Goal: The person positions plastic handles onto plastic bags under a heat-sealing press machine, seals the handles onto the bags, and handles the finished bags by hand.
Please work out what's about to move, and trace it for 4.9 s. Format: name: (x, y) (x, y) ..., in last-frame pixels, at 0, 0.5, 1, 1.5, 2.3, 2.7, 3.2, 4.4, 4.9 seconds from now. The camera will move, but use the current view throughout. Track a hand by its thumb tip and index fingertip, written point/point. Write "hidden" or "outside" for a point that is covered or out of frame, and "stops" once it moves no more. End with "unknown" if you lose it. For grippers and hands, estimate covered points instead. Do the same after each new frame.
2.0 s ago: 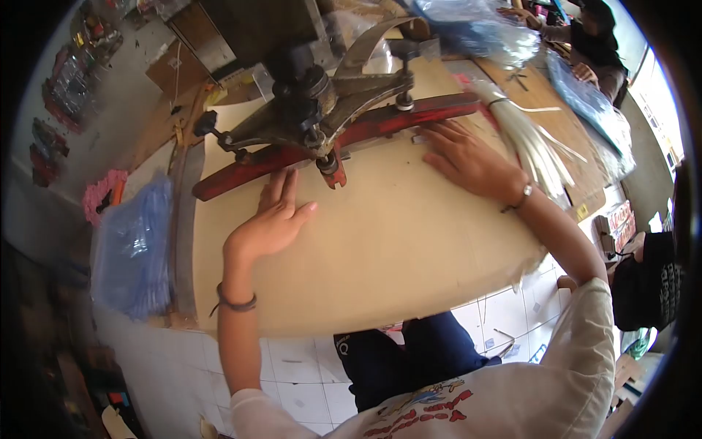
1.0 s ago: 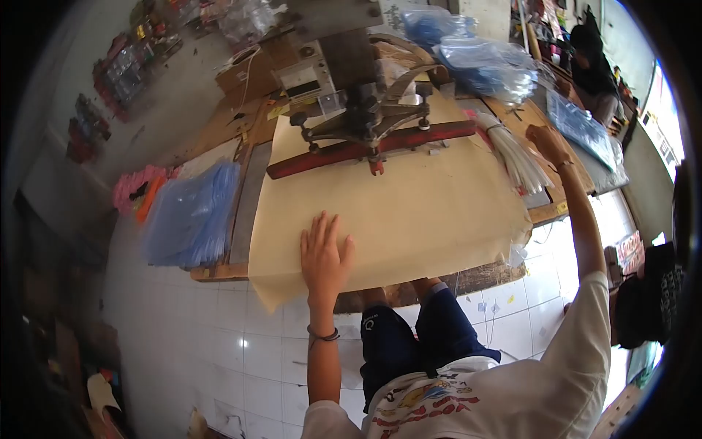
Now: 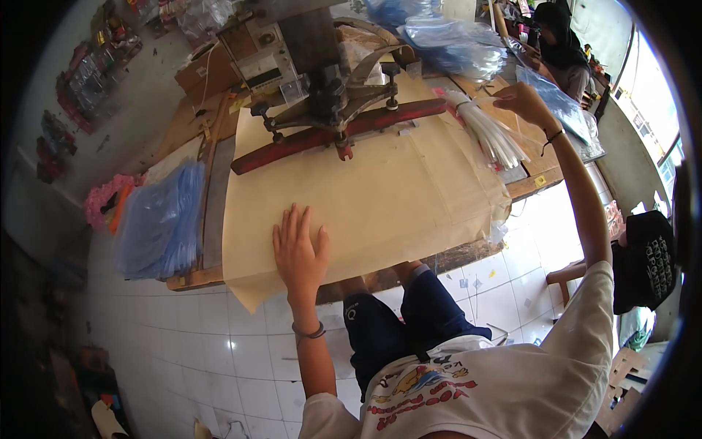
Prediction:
clear plastic handle strip: (478, 100) (474, 101) (480, 116) (425, 109) (374, 182) (367, 161) (345, 160) (347, 157) (355, 155)
left hand: (323, 230)/(307, 209) (321, 230)/(307, 209) (322, 230)/(306, 209) (329, 222)/(314, 197) (342, 203)/(342, 203) (337, 197)/(339, 206) (312, 180)/(323, 172) (322, 165)/(327, 159) (326, 164)/(326, 156)
right hand: (496, 104)/(496, 96) (496, 107)/(497, 99) (501, 119)/(502, 109) (477, 101)/(471, 99) (400, 166)/(401, 174) (406, 160)/(402, 167) (397, 157)/(390, 156) (393, 158)/(382, 153) (396, 141)/(390, 136)

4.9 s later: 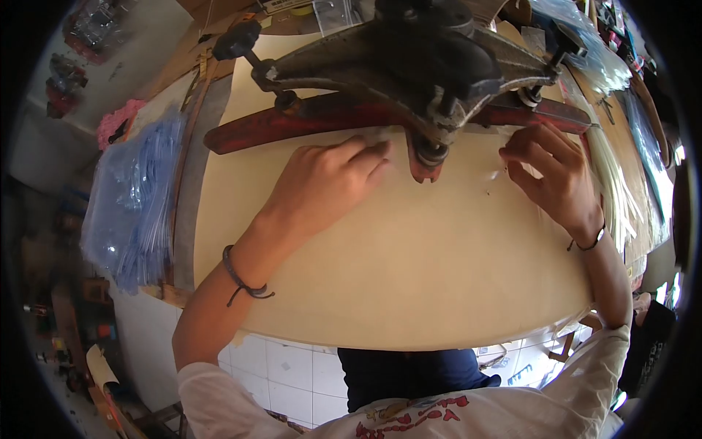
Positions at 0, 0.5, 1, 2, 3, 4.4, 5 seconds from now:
left hand: (378, 166)/(380, 149) (367, 167)/(382, 138) (365, 169)/(383, 137) (360, 169)/(376, 146) (367, 167)/(388, 142) (364, 205)/(332, 203) (359, 326)/(341, 309)
right hand: (514, 163)/(513, 154) (505, 157)/(503, 149) (504, 161)/(502, 153) (501, 158)/(502, 155) (498, 194)/(493, 188) (503, 185)/(502, 190) (519, 183)/(507, 186)

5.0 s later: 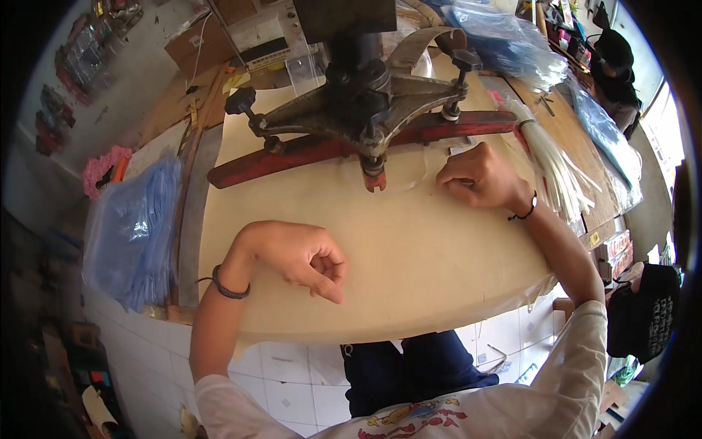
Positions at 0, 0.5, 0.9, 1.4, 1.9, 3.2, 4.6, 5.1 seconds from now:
left hand: (339, 303)/(324, 295) (337, 304)/(328, 296) (338, 303)/(328, 296) (339, 304)/(330, 299) (340, 302)/(332, 298) (338, 303)/(333, 298) (343, 290)/(334, 291) (345, 285)/(334, 289)
right hand: (453, 181)/(443, 185) (449, 202)/(438, 203) (452, 201)/(440, 203) (635, 367)/(626, 338) outside/(493, 395) (413, 271)/(427, 262) (420, 259)/(438, 251) (424, 245)/(440, 241)

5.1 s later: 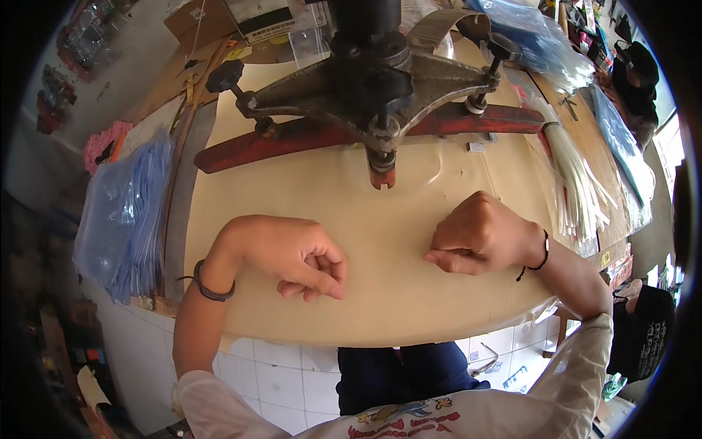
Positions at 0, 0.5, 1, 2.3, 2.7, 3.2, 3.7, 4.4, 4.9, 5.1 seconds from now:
clear plastic handle strip: (410, 184) (410, 184) (410, 184) (392, 189) (394, 188) (392, 184) (383, 186) (389, 228) (484, 226) (484, 226)
clear plastic bag: hidden hidden hidden (379, 98) (383, 93) (374, 85) (365, 89) (285, 204) (320, 311) (318, 305)
left hand: (341, 296)/(328, 297) (335, 292)/(327, 294) (335, 285)/(324, 288) (325, 157)/(340, 140) (329, 155)/(349, 137) (332, 164)/(335, 155) (314, 153)/(311, 145) (309, 286)/(313, 275) (410, 356)/(403, 326) (413, 350)/(411, 321)
right hand: (433, 259)/(450, 255) (435, 250)/(449, 247) (444, 231)/(458, 228) (462, 151)/(446, 133) (457, 157)/(440, 139) (447, 149)/(437, 137) (440, 147)/(435, 134) (418, 175)/(407, 164) (429, 188)/(416, 174) (429, 184)/(419, 166)

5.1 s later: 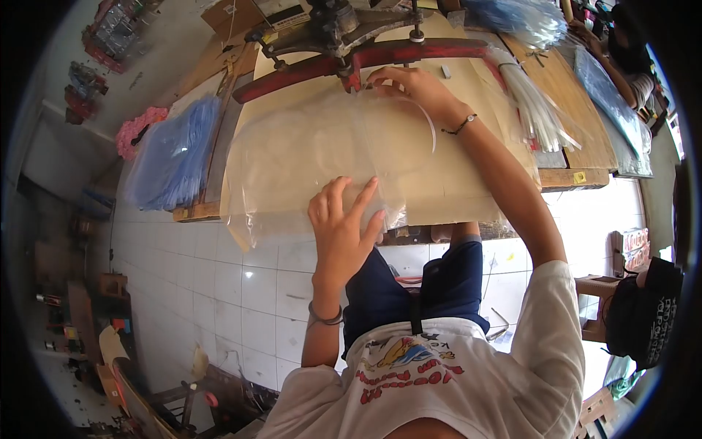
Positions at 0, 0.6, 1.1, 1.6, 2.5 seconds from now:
clear plastic handle strip: (427, 119) (437, 217) (409, 302) (408, 262) hidden
clear plastic bag: (309, 167) (340, 261) (307, 303) (421, 274) (627, 94)
left hand: (380, 213)/(373, 180) (448, 280)/(436, 244) (393, 299)/(291, 336) (416, 274)/(391, 226) (282, 278)/(261, 262)
right hand: (385, 94)/(377, 85) (374, 213)/(378, 215) (479, 310)/(439, 304) (448, 300)/(419, 265) (646, 189)/(659, 181)

